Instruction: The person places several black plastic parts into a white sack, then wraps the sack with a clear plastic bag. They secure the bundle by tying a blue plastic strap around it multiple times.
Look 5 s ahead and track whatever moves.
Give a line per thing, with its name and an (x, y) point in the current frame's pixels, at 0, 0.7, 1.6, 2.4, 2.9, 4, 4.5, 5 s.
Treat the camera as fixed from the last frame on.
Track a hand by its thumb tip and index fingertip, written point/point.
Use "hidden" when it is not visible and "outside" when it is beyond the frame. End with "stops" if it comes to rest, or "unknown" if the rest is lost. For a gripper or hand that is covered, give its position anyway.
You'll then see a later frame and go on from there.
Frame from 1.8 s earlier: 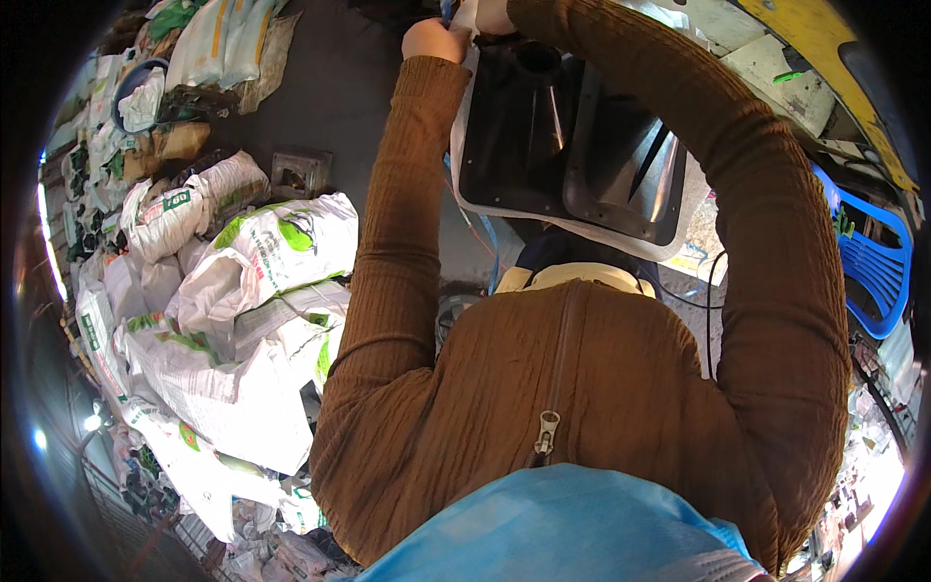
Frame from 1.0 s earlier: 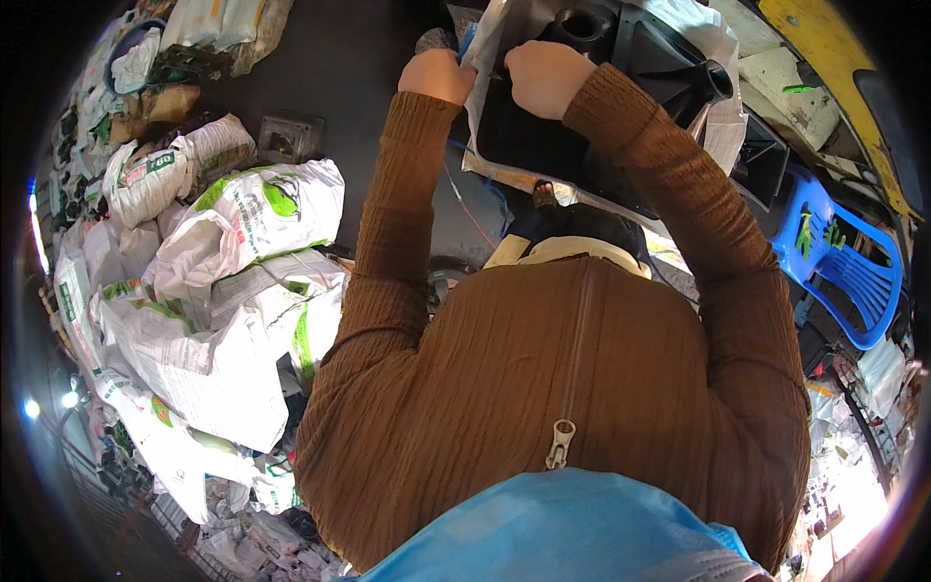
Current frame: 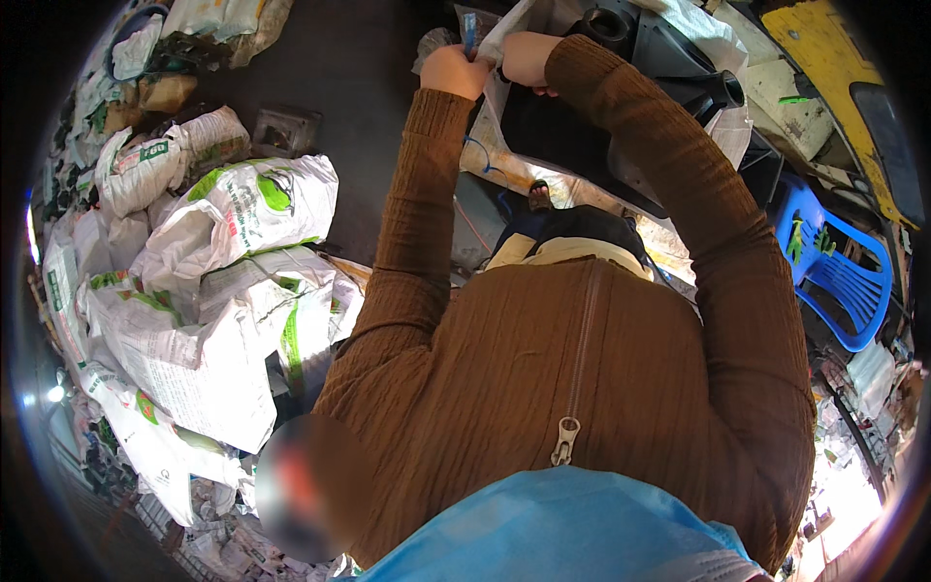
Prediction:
blue plastic strap: (470, 35) (445, 50) hidden hidden hidden (711, 205) (695, 224) hidden
yellow sliding machine door: (866, 116) (866, 116) (866, 116) (866, 116) hidden (764, 8) (764, 8) hidden
white sack of black plastic parts: (618, 116) (600, 107) (662, 106) stops
left hand: (493, 61)/(474, 59) (480, 74)/(455, 88) (579, 290)/(559, 288) (656, 206)/(638, 207) (746, 185)/(731, 188) (726, 215)/(711, 215) (711, 233)/(700, 232) unknown
right hand: (499, 70)/(518, 83) (618, 98)/(590, 70) (758, 281)/(754, 281) (837, 242)/(835, 241) unknown

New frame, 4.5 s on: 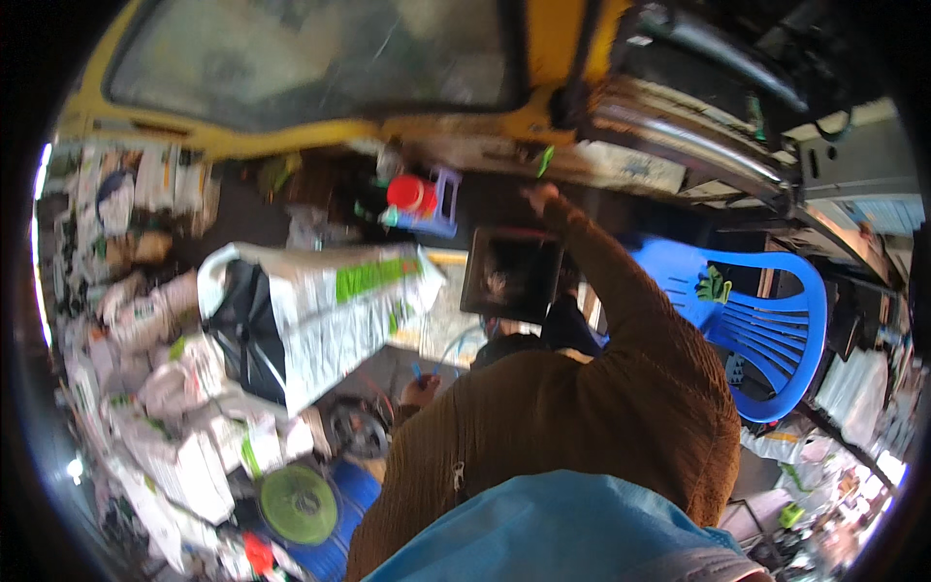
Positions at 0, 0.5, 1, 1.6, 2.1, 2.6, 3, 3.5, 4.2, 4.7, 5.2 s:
blue plastic strap: (416, 374) (482, 58) hidden hidden hidden hidden (579, 245) (597, 180) (462, 354) (470, 386) (466, 394)
yellow sliding machine door: (327, 58) (295, 20) (272, 23) (272, 27) (284, 50) (297, 62) (360, 20) (583, 12) (800, 140) (654, 20) (654, 20)
black molded plastic part: hidden hidden hidden hidden (793, 118) (687, 307) (700, 299) (700, 299) (700, 299) hidden hidden
left hand: (437, 378)/(433, 376) (549, 79)/(504, 45) (546, 55)/(537, 81) (552, 51)/(541, 76) (541, 50)/(529, 68) (545, 84)/(530, 88) (647, 135)/(629, 118) (614, 201)/(597, 207) (476, 365)/(462, 372) (470, 464)/(467, 470) (481, 467)/(481, 472)
right hand: (523, 185)/(530, 182) outside outside outside (834, 111)/(829, 102) (692, 316)/(692, 314) (780, 186)/(782, 164) (866, 158)/(862, 150) unknown

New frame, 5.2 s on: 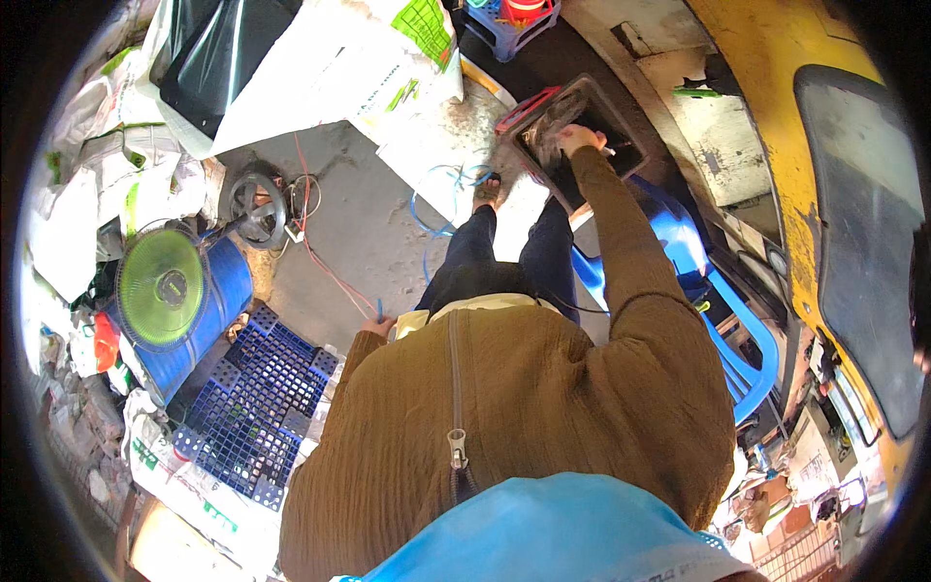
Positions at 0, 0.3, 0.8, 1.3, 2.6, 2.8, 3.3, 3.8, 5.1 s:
blue plastic strap: (419, 226) (398, 228) (459, 193) (168, 198) (102, 124) hidden (102, 153) (76, 200) (69, 182)
clear plastic bag: (553, 134) (591, 120) (585, 198) (264, 188) (157, 283) (110, 274) (138, 263) (201, 207) (87, 174)
left hand: (394, 317)/(388, 322) (417, 242)/(411, 242) (503, 219)/(496, 209) (192, 203)/(200, 195) (108, 166)/(119, 139) unknown
right hand: (557, 135)/(564, 134) (610, 136)/(615, 134) (546, 233)/(549, 241) (568, 292)/(538, 275) unknown

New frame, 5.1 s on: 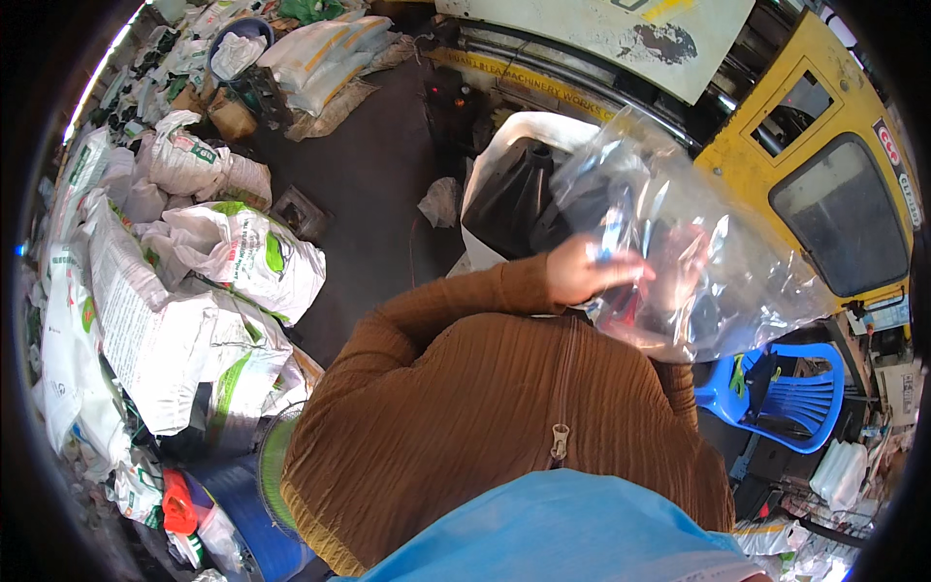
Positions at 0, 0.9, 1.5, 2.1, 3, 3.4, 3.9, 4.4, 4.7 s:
blue plastic strap: (608, 244) (504, 217) (538, 271) (545, 267) (523, 264) (516, 263) (497, 252) (522, 285) (521, 285)
clear plastic bag: (684, 247) (572, 174) (560, 182) (552, 193) (571, 185) (571, 192) (577, 196) (576, 209) (573, 209)
left hand: (639, 275)/(655, 268) (503, 160)/(502, 169) (496, 214)/(495, 217) (477, 213)/(465, 217) (497, 149)/(491, 149) (516, 139)/(492, 152) (536, 200)/(504, 194) (495, 196)/(490, 190) (508, 183)/(492, 186)
right hand: (671, 243)/(689, 224) (617, 238)/(626, 214) (630, 193)/(613, 168) (618, 212)/(621, 211) (603, 266)/(605, 248) (574, 269)/(583, 263) (513, 274)/(520, 267) (663, 185)/(657, 182) (617, 163)/(615, 167)

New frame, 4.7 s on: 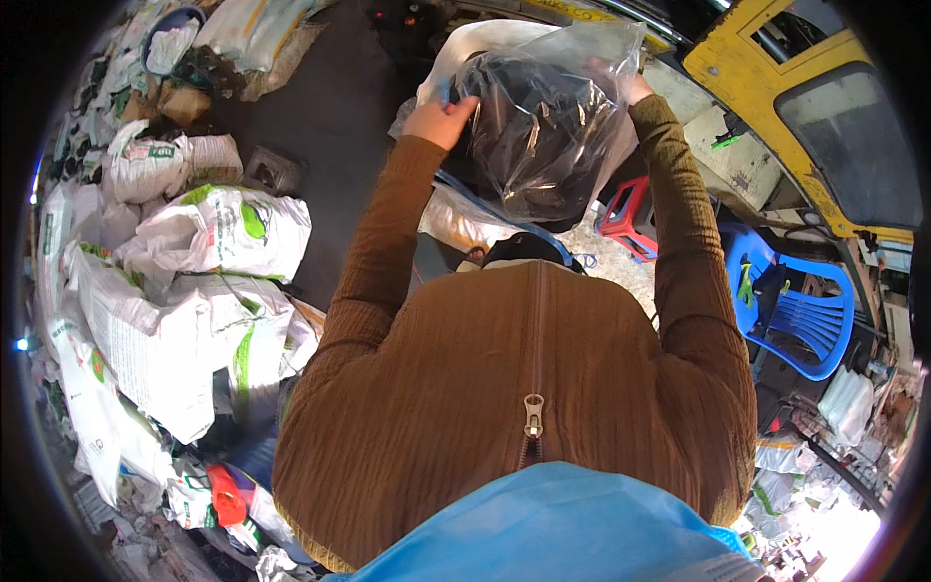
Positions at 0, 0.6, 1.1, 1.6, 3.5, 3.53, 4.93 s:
blue plastic strap: (495, 212) (507, 209) (517, 234) (497, 212) (504, 211) (514, 213) (635, 200)
clear plastic bag: (545, 119) (531, 113) (528, 130) (523, 132) (543, 134) stops
left hand: (461, 105)/(446, 110) (441, 92)/(435, 90) (441, 119)/(435, 114) (458, 133)/(448, 111) (515, 162)/(503, 156) (532, 168)/(522, 162) (614, 161)/(607, 156)
right hand: (591, 64)/(591, 67) (575, 75)/(576, 71) (598, 108)/(597, 97) (586, 155)/(600, 134) (639, 145)/(642, 120) (637, 150)/(641, 124) (626, 151)/(622, 156)

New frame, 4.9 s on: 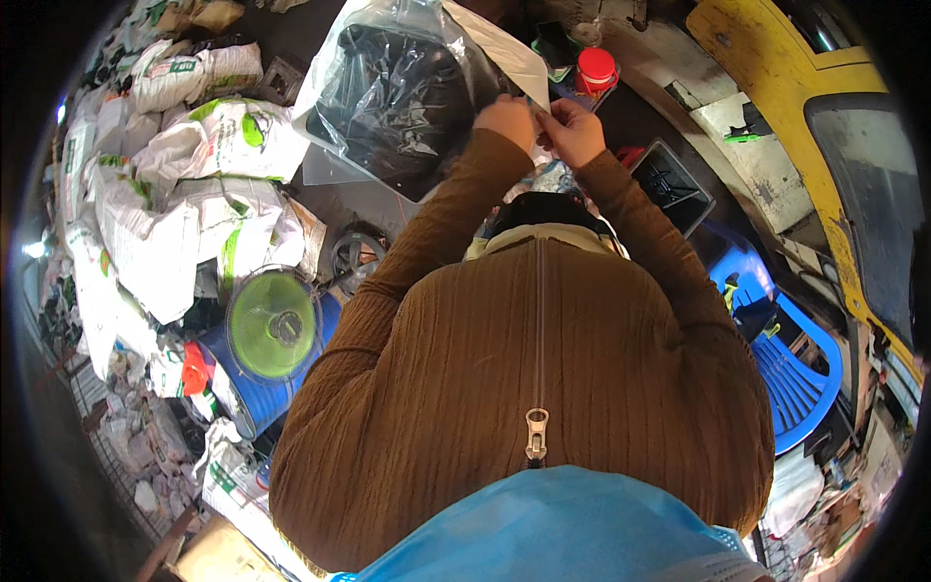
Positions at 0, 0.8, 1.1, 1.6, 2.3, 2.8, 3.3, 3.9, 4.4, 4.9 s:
blue plastic strap: (545, 172) (518, 156) (516, 152) (516, 151) (535, 124) (532, 115) (512, 89) (534, 137) (536, 110) (512, 95)
left hand: (525, 122)/(520, 116) (507, 108)/(496, 111) (499, 116)/(487, 110) (520, 117)/(508, 111) (518, 108)/(516, 116) (522, 99)/(529, 97) (516, 95)/(500, 93) (525, 91)/(527, 101) (515, 102)/(512, 105) (521, 99)/(508, 91)
right hand: (537, 113)/(539, 118) (581, 83)/(568, 80) (538, 116)/(529, 110) (527, 118)/(531, 110) (572, 114)/(567, 108) (564, 99)/(560, 100) (511, 70)/(509, 80) (533, 106)/(538, 100) (565, 120)/(559, 110) (520, 87)/(512, 85)

